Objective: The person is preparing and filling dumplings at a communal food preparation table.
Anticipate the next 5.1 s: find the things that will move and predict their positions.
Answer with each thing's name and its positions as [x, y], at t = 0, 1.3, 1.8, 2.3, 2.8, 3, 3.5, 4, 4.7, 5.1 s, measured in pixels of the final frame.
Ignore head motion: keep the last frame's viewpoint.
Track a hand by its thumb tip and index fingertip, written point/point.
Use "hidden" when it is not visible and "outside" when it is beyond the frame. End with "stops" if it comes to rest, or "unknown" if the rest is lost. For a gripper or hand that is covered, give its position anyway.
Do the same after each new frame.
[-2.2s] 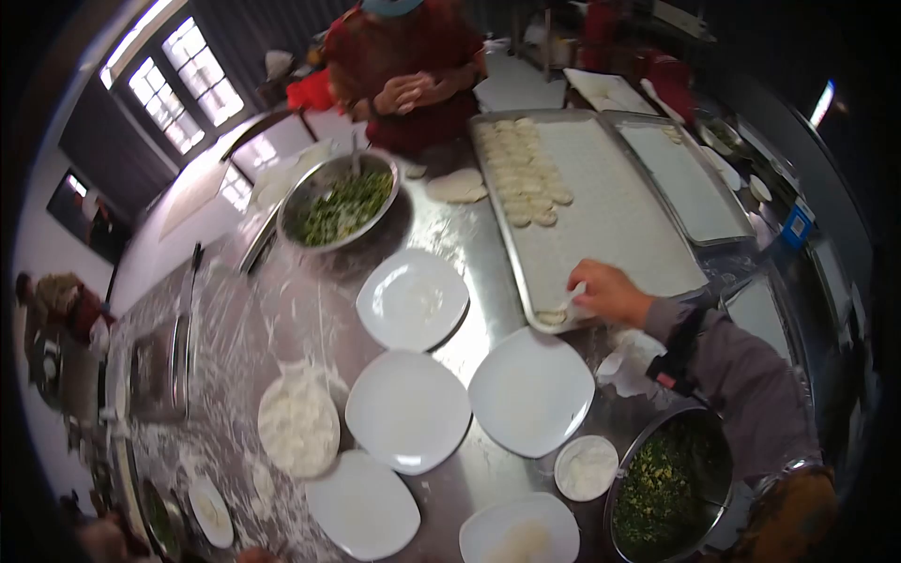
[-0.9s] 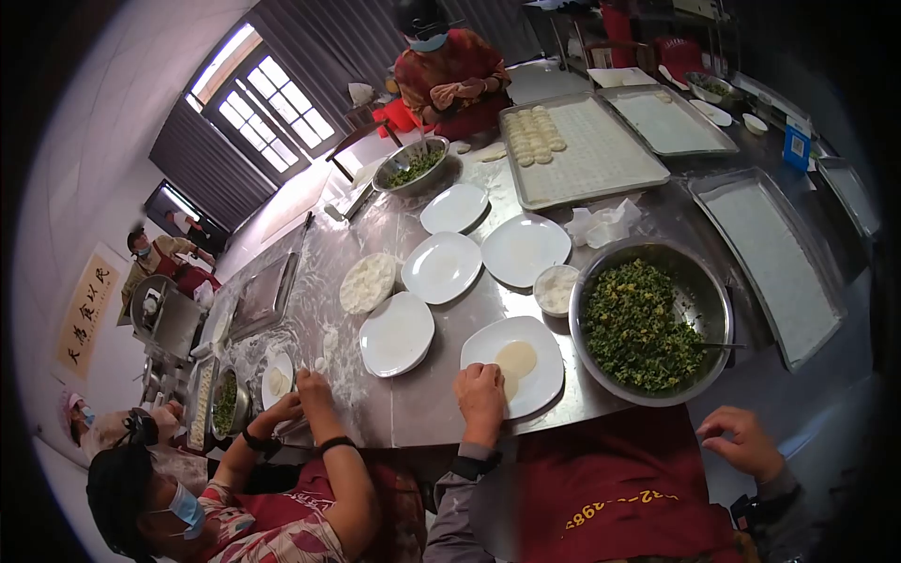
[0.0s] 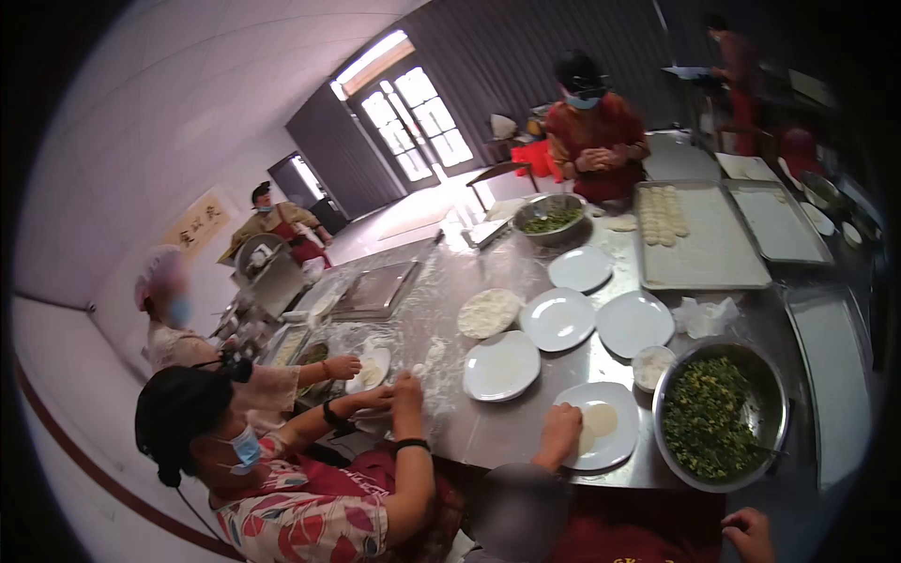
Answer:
round dumpling wrapper: [581, 438] [622, 451] [660, 439] [699, 444] [716, 442] [721, 444] [703, 443] [692, 445] [707, 445] [698, 449]
flat metal filling spatula: [766, 450] [764, 452] [767, 413] [766, 424] [776, 426] [753, 439] [739, 464] [762, 422] [763, 441] [716, 472]
left hand: [578, 421]/[576, 421] [602, 453]/[612, 440] [633, 439]/[651, 427] [676, 435]/[695, 432] [695, 428]/[716, 428] [698, 427]/[723, 426] [673, 429]/[703, 426] [663, 435]/[688, 430] [681, 432]/[704, 428] [668, 436]/[697, 433]
right hand: [726, 533]/[727, 526] [760, 454]/[763, 447] [781, 409]/[778, 409] [780, 417]/[772, 420] [789, 424]/[782, 420] [770, 457]/[769, 446] [749, 489]/[749, 477] [776, 417]/[771, 416] [777, 444]/[769, 438] [719, 510]/[717, 497]

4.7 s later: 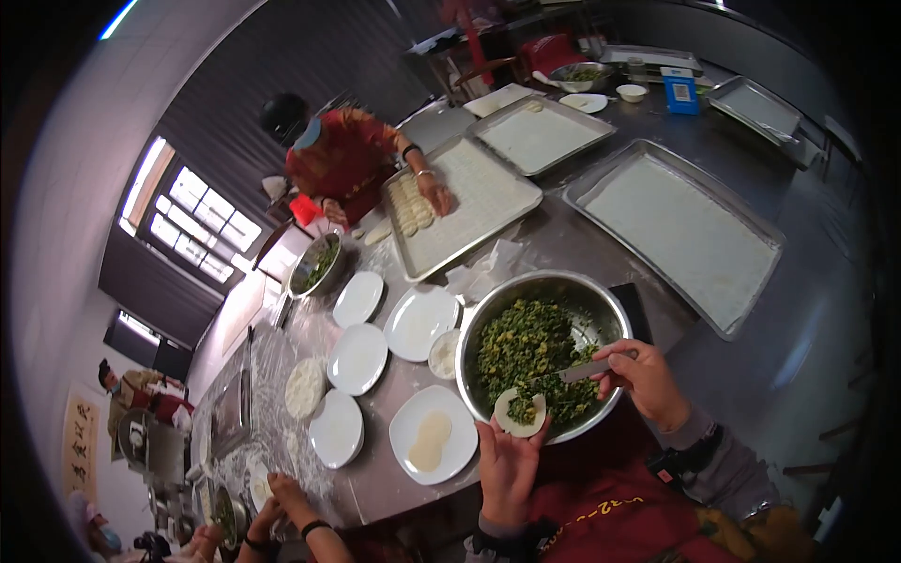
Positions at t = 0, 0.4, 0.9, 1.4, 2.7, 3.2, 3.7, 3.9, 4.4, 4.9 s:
round dumpling wrapper: [521, 411] [516, 418] [517, 435] [526, 438] [534, 461] [528, 462] [531, 468] [525, 465] [516, 460] [523, 455]
flat metal filling spatula: [588, 369] [542, 435] [560, 414] [569, 417] [614, 387] stops
left hand: [475, 421]/[510, 395] [467, 429]/[508, 403] [466, 444]/[508, 415] [475, 444]/[520, 419] [503, 459]/[536, 435] [547, 472]/[533, 440] [538, 466]/[538, 443] [529, 469]/[528, 446] [519, 472]/[503, 446] [528, 465]/[514, 442]
right hand: [612, 360]/[597, 359] [578, 462]/[560, 458] [587, 396]/[576, 395] [593, 396]/[584, 399] [555, 472]/[557, 470] [546, 461]/[549, 454] [542, 460]/[544, 453] [545, 455]/[544, 442] [541, 462]/[541, 447] [545, 458]/[550, 447]

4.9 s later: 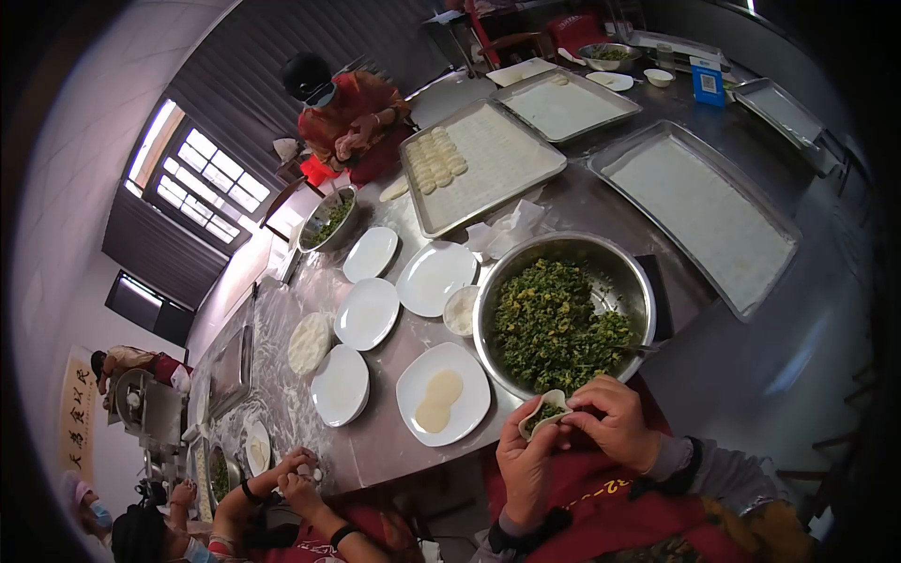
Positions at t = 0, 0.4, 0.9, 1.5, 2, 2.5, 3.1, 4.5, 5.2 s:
round dumpling wrapper: [545, 414] [553, 414] [553, 417] [553, 421] [553, 424] [555, 429] [559, 424] [562, 426] [566, 421]
left hand: [550, 425]/[536, 401] [553, 424]/[546, 403] [555, 426]/[550, 407] [563, 427]/[556, 403] [560, 429]/[548, 400] [569, 437]/[560, 411] [564, 434]/[559, 405] [559, 430]/[550, 401] [573, 435]/[554, 399]

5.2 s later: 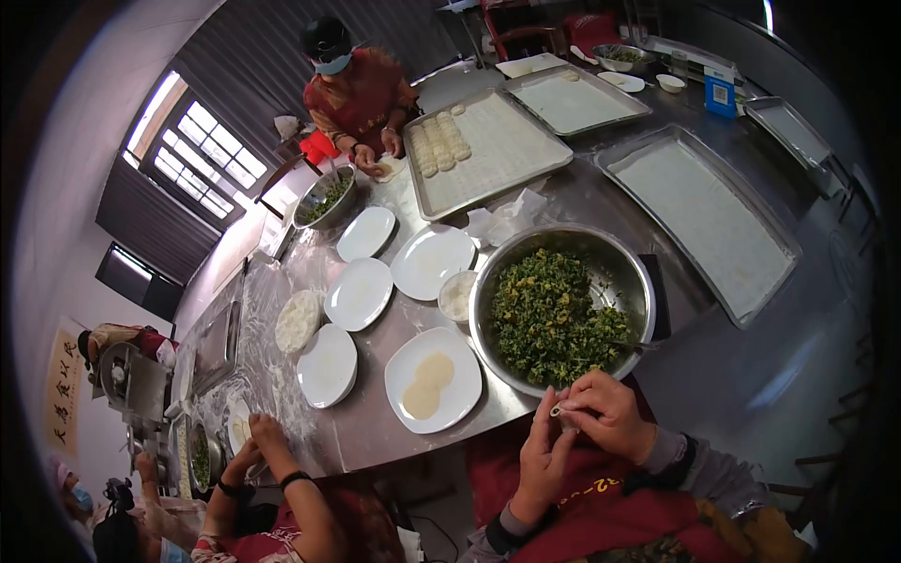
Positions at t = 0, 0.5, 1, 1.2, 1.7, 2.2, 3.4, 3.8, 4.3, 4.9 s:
round dumpling wrapper: [562, 414] [571, 419] [577, 424] [579, 423] [584, 421] [588, 419] [594, 420] [589, 420] [580, 426] hidden
left hand: [568, 429]/[550, 390] [571, 429]/[543, 387] [579, 432]/[568, 400] [579, 433]/[571, 407] [579, 436]/[572, 415] [586, 430]/[572, 404] [562, 421]/[588, 393] [544, 418]/[583, 397] [549, 417]/[581, 396] [545, 411]/[590, 402]
right hand: [564, 416]/[567, 406] [567, 431]/[560, 398] [572, 442]/[558, 418] [571, 442]/[560, 431] [572, 438]/[565, 433] [587, 421]/[576, 406] [594, 419]/[592, 393] [591, 435]/[584, 392] [581, 431]/[570, 408] [579, 435]/[574, 430]

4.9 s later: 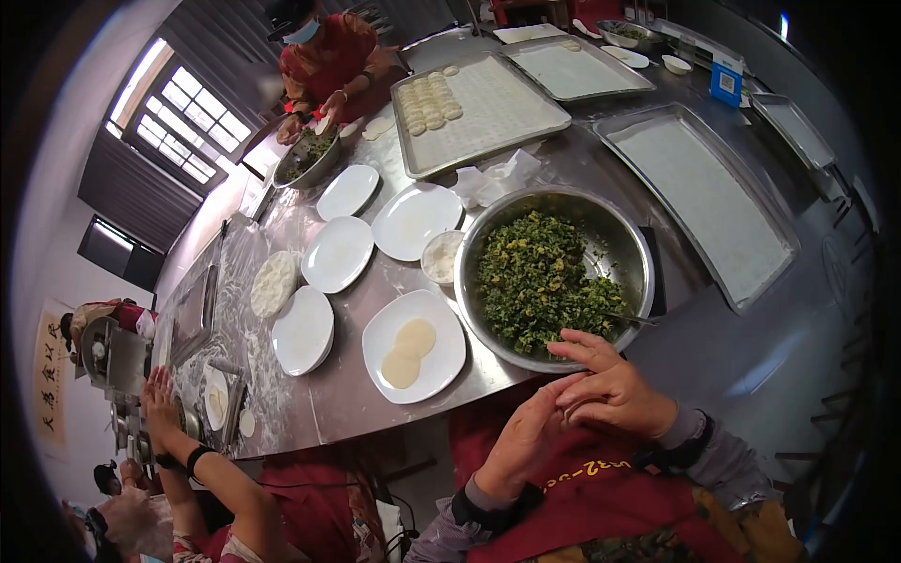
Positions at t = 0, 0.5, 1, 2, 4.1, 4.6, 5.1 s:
round dumpling wrapper: hidden hidden [564, 427] [587, 410] hidden hidden [489, 172]
left hand: [538, 385]/[584, 377] [548, 392]/[586, 380] [533, 394]/[584, 383] [517, 400]/[566, 365] unknown
right hand: [573, 414]/[568, 408] [570, 421]/[570, 419] [576, 424]/[570, 417] [583, 414]/[578, 392] unknown

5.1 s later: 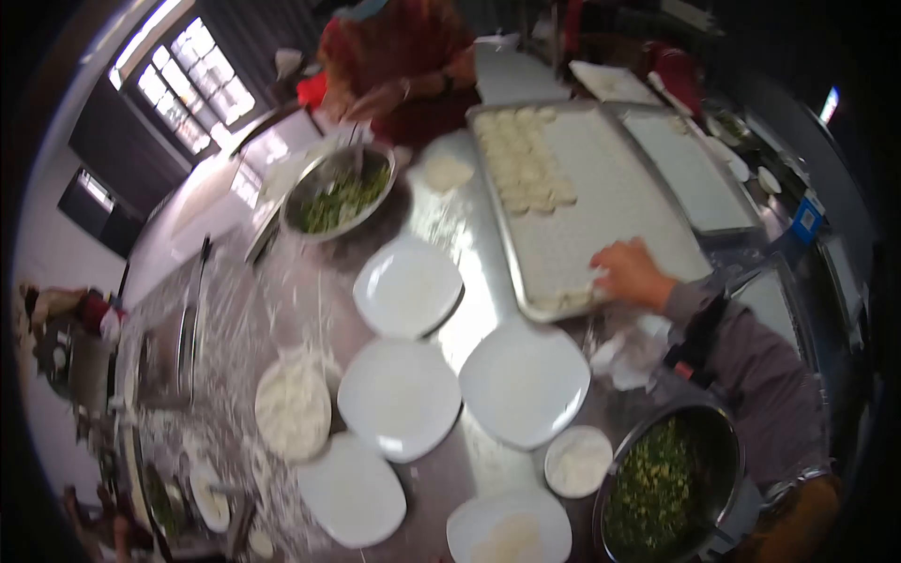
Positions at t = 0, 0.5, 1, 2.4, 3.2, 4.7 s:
round dumpling wrapper: [491, 553] [491, 553] [493, 549] outside outside outside
flat metal filling spatula: [721, 533] [721, 533] [721, 533] [721, 529] [725, 496] [721, 561]

